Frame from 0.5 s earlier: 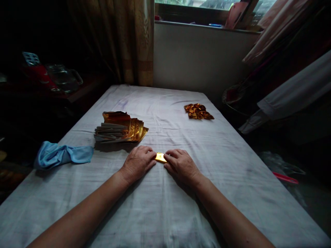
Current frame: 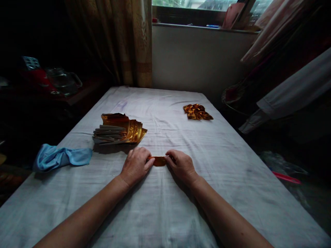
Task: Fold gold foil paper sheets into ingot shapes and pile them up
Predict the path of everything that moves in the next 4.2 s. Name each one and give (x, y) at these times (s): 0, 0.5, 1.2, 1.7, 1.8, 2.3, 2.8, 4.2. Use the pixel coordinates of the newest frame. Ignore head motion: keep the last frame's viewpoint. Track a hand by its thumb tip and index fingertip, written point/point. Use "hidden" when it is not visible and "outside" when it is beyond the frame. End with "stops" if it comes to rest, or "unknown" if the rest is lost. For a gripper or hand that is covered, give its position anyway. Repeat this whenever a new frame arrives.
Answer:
left hand: (152, 158)/(149, 160) (152, 168)/(156, 161) (152, 169)/(157, 161) (153, 167)/(156, 161) (155, 165)/(156, 162) (155, 163)/(156, 156) (153, 159)/(153, 159) (149, 159)/(150, 158)
right hand: (166, 156)/(165, 156) (160, 172)/(158, 157) (161, 175)/(159, 159) (169, 167)/(171, 154) (170, 164)/(172, 152) (167, 162)/(165, 152) (165, 156)/(164, 157) (166, 159)/(164, 159)

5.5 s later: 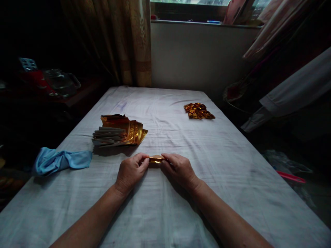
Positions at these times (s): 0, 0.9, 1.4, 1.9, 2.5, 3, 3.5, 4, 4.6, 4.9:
gold foil paper ingot: (156, 161) (157, 162) (156, 161) (156, 160) (156, 161) (157, 159) (176, 144) (209, 123) (210, 120) (211, 119)
left hand: (147, 159)/(149, 158) (148, 157)/(146, 163) (147, 156)/(146, 163) (147, 156)/(146, 163) (148, 157)/(147, 165) (148, 156)/(147, 164) (148, 154)/(146, 163) (143, 150)/(143, 159) stops
right hand: (163, 161)/(160, 157) (166, 158)/(165, 165) (165, 159)/(165, 167) (164, 159)/(165, 167) (164, 159)/(166, 168) (165, 157)/(165, 161) (185, 142)/(183, 145) (216, 124)/(214, 124) unknown

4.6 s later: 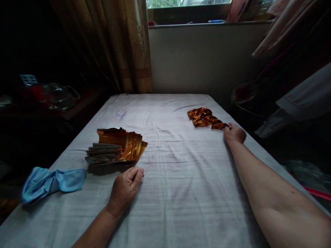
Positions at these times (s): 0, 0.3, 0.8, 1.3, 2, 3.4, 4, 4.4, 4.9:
gold foil paper sheet: hidden hidden hidden hidden (114, 148) (165, 168) (165, 172) (164, 168) (164, 180)
left hand: (142, 170)/(141, 180) (142, 171)/(141, 180) (142, 171)/(141, 180) (118, 170)/(121, 177) (95, 159)/(96, 147) (160, 177)/(161, 159) (155, 169)/(157, 168) (152, 173)/(160, 171) (155, 188)/(159, 186)

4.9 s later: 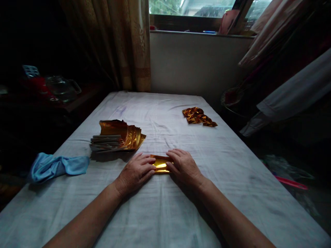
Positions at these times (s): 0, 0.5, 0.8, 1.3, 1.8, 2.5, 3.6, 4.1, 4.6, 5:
left hand: (153, 171)/(156, 171) (151, 164)/(154, 159) (149, 163)/(150, 163) (149, 163)/(150, 160) (149, 163)/(154, 159) (150, 161)/(151, 161) (148, 161)/(149, 159) (148, 161)/(149, 159) stops
right hand: (168, 163)/(165, 157) (165, 168)/(162, 166) (166, 164)/(164, 155) (166, 165)/(164, 159) (166, 165)/(164, 157) (167, 164)/(164, 162) (167, 162)/(168, 167) (168, 160)/(167, 166) (168, 160)/(166, 163) (168, 160)/(166, 163)

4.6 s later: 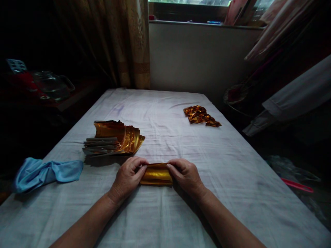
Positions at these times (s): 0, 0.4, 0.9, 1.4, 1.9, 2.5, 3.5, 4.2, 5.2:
left hand: (145, 165)/(148, 166) (145, 166)/(147, 166) (145, 166)/(147, 165) (145, 166)/(149, 163) (148, 168)/(150, 169) (149, 170)/(153, 168) (160, 183)/(162, 174) (159, 183)/(162, 174) (154, 178)/(163, 176)
right hand: (168, 164)/(166, 167) (169, 165)/(166, 167) (168, 165)/(166, 168) (167, 164)/(167, 167) (168, 163)/(168, 164) (167, 165)/(165, 165) (167, 165)/(165, 165) (166, 164)/(165, 164) (162, 171)/(165, 173)

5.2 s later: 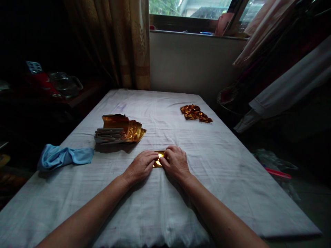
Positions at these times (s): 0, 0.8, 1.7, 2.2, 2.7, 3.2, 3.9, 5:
left hand: (155, 160)/(162, 159) (151, 157)/(158, 156) (154, 162)/(158, 156) (156, 163)/(160, 157) (148, 184)/(157, 168) (139, 182)/(148, 169) (139, 181)/(147, 169) (144, 170)/(145, 170)
right hand: (161, 157)/(164, 158) (155, 158)/(162, 157) (167, 165)/(169, 158) (162, 166)/(160, 153) (161, 172)/(159, 158) (160, 171)/(159, 156) (158, 161)/(164, 144) (163, 160)/(169, 143)

